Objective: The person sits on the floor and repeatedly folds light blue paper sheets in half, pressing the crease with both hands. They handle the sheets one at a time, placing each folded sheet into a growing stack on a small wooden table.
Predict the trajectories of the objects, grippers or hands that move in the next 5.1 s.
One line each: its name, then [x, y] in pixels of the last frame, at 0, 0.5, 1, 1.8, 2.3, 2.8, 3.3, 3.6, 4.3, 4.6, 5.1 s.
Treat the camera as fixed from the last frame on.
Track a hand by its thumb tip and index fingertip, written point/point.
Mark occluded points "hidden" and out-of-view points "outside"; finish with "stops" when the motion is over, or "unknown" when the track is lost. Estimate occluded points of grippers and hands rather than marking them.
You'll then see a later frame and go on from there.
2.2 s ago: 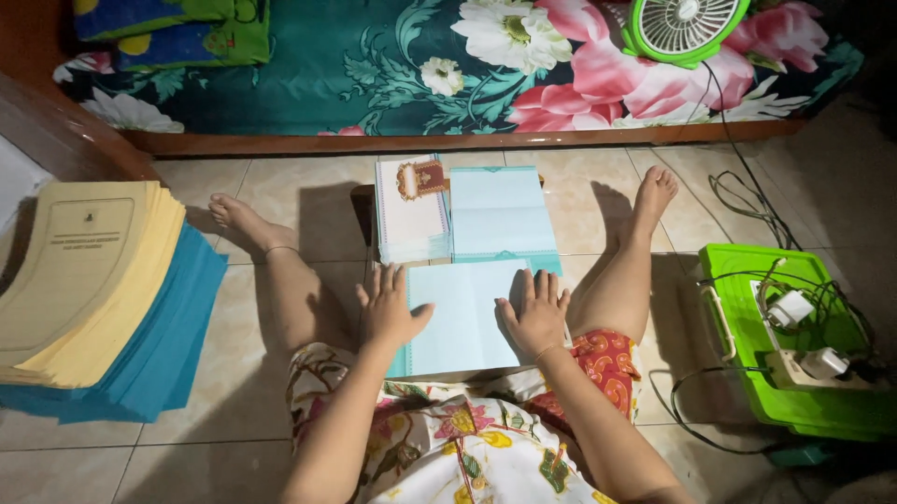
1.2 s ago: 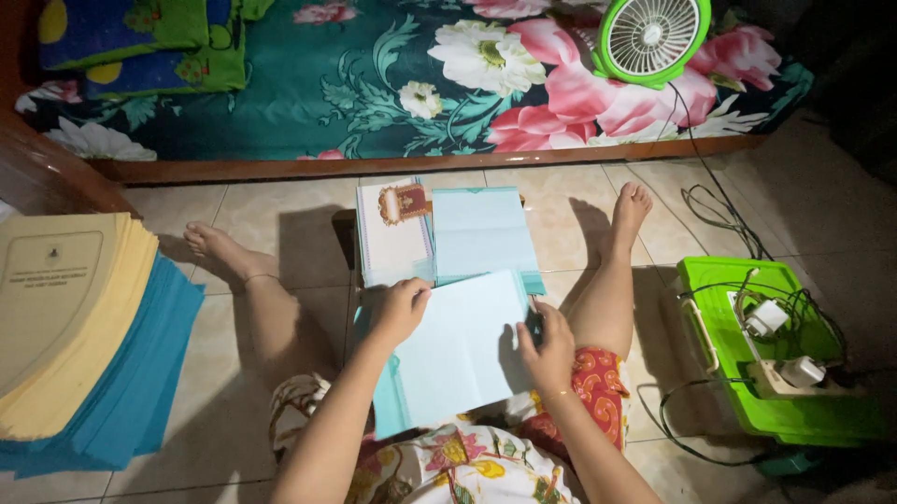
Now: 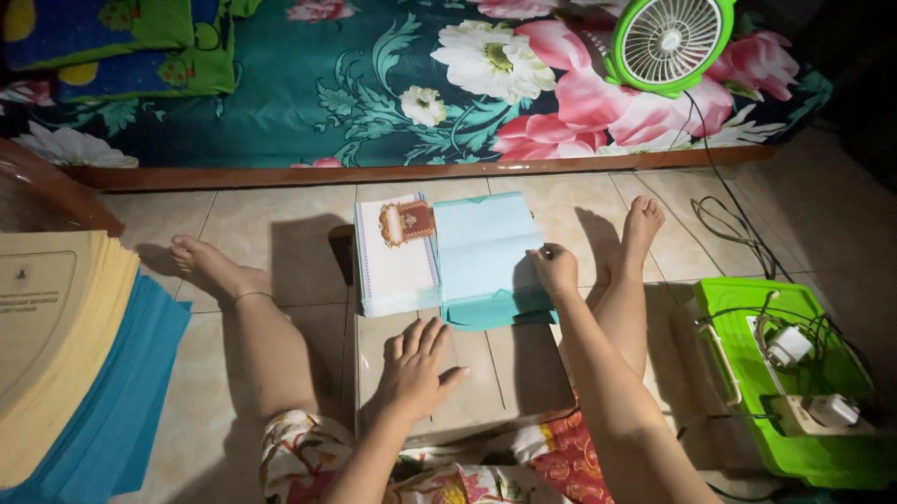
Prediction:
light blue folding card with teal edges: [491, 258] [488, 261] [486, 260] [484, 284] stops
light blue folding card with ornate cover: [398, 252] [398, 252] [398, 252] [403, 307] [444, 330] [443, 344] [457, 332] [452, 362] [449, 367] stops
left hand: [466, 365]/[445, 323] [467, 371]/[452, 323] [456, 358]/[443, 330] [372, 332]/[359, 344] [442, 368]/[424, 347] [436, 378]/[428, 345] [373, 393]/[352, 349] [381, 402]/[372, 374] [448, 391]/[422, 347] [450, 393]/[423, 348] [442, 388]/[422, 349]
right hand: [531, 252]/[545, 248] [531, 266]/[542, 257] [510, 258]/[521, 250] [441, 337]/[451, 315] [455, 402]/[448, 384] [478, 355]/[481, 351] [548, 342]/[553, 342] [536, 372]/[544, 370] [461, 400]/[461, 361] [462, 396]/[460, 358] [453, 359]/[454, 329]

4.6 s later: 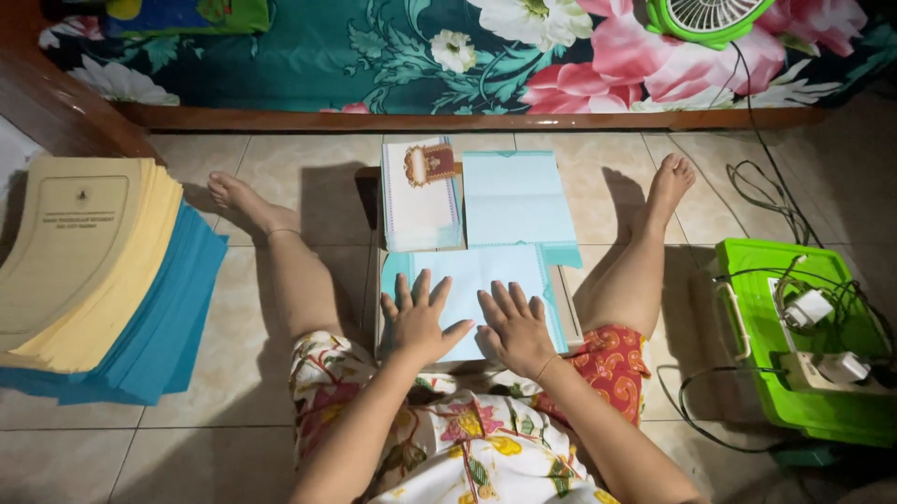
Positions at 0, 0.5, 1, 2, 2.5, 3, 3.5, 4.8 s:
right hand: [483, 328]/[483, 294] [476, 294]/[478, 269] [480, 315]/[480, 284] [473, 282]/[478, 257] [489, 340]/[484, 305] [472, 276]/[478, 252] [483, 348]/[480, 313] [499, 274]/[523, 249]

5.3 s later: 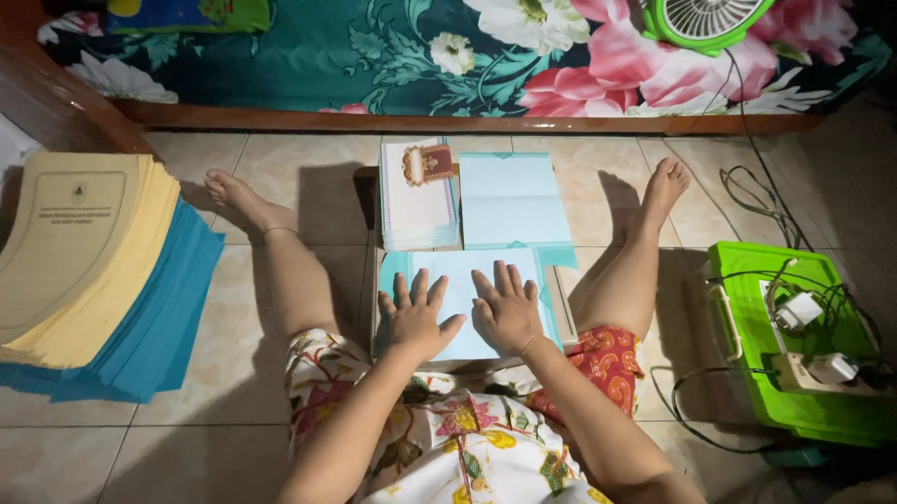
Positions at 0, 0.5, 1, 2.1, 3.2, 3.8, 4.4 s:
left hand: [462, 316]/[445, 279] [462, 292]/[437, 262] [452, 322]/[417, 294] [451, 292]/[413, 264] [455, 321]/[416, 288] [459, 290]/[421, 263] [449, 308]/[424, 276]

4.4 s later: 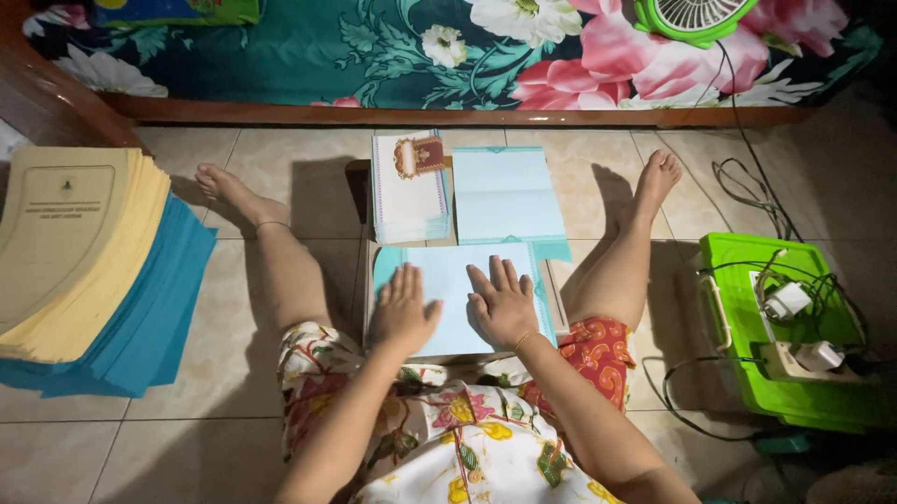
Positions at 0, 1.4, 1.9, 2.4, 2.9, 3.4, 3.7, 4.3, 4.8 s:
left hand: [440, 301]/[416, 269] [447, 309]/[436, 275] [443, 304]/[427, 271] [444, 304]/[427, 269] [445, 303]/[428, 268] [441, 302]/[425, 269] [473, 301]/[465, 269] [422, 291]/[395, 266] [442, 291]/[426, 261]
right hand: [474, 294]/[472, 267] [473, 300]/[472, 270] [503, 286]/[516, 260] [454, 278]/[462, 254] [485, 318]/[490, 283] [493, 274]/[506, 249] stops

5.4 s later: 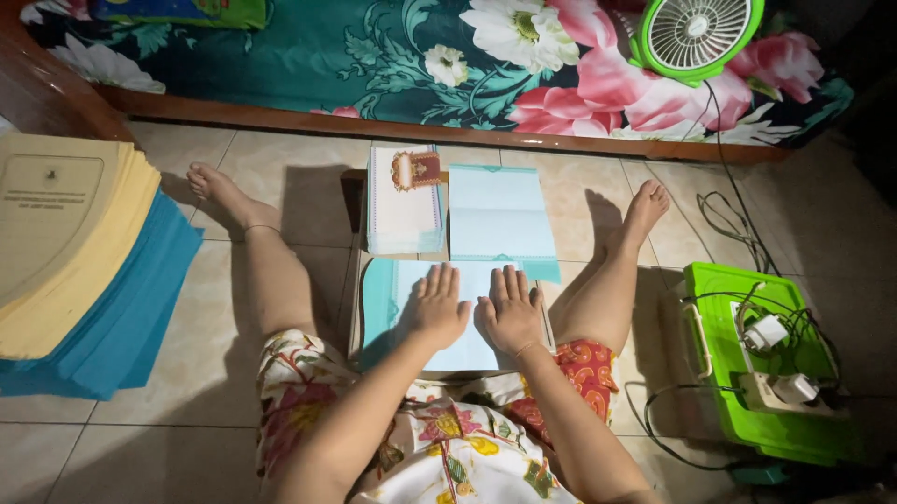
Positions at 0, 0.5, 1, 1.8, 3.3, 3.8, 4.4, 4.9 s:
left hand: [468, 299]/[454, 270] [446, 294]/[422, 265] [413, 307]/[392, 278] [414, 306]/[394, 279] [471, 314]/[456, 281] [449, 310]/[422, 276] [418, 307]/[395, 279] [402, 283]/[372, 260]
right hand: [485, 296]/[499, 271] [483, 297]/[498, 271] [483, 295]/[497, 270] [464, 301]/[474, 272] [490, 300]/[505, 276] [490, 300]/[504, 275] [491, 300]/[505, 275] [494, 299]/[520, 274]

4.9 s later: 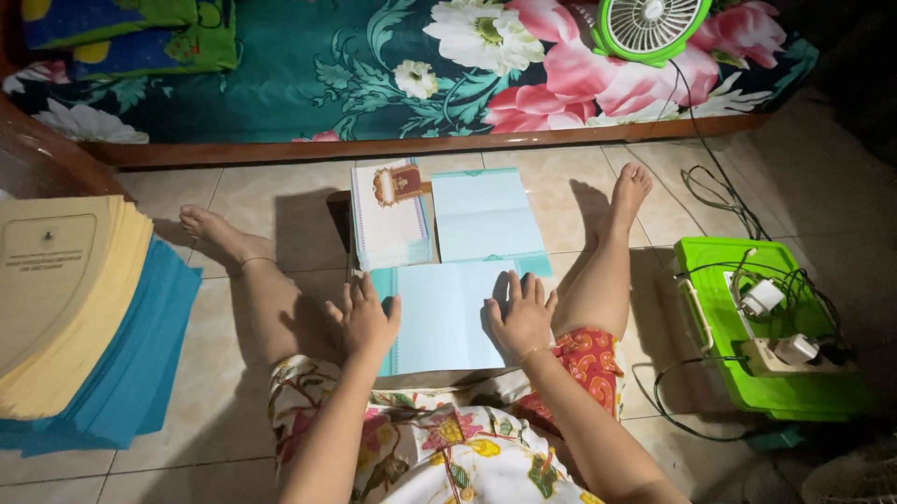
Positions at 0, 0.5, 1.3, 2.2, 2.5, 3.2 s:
light blue folding card with ornate cover: [446, 318] [446, 333] [476, 267] [478, 217] [478, 216] [489, 235]
left hand: [397, 296]/[365, 277] [371, 295]/[366, 293] [401, 308]/[385, 296] [459, 274]/[454, 261] [471, 277]/[465, 266] [385, 293]/[363, 287]
right hand: [489, 301]/[512, 272] [494, 309]/[519, 277] [541, 221]/[604, 144] [490, 195]/[503, 160] [484, 195]/[488, 182] [426, 249]/[439, 242]

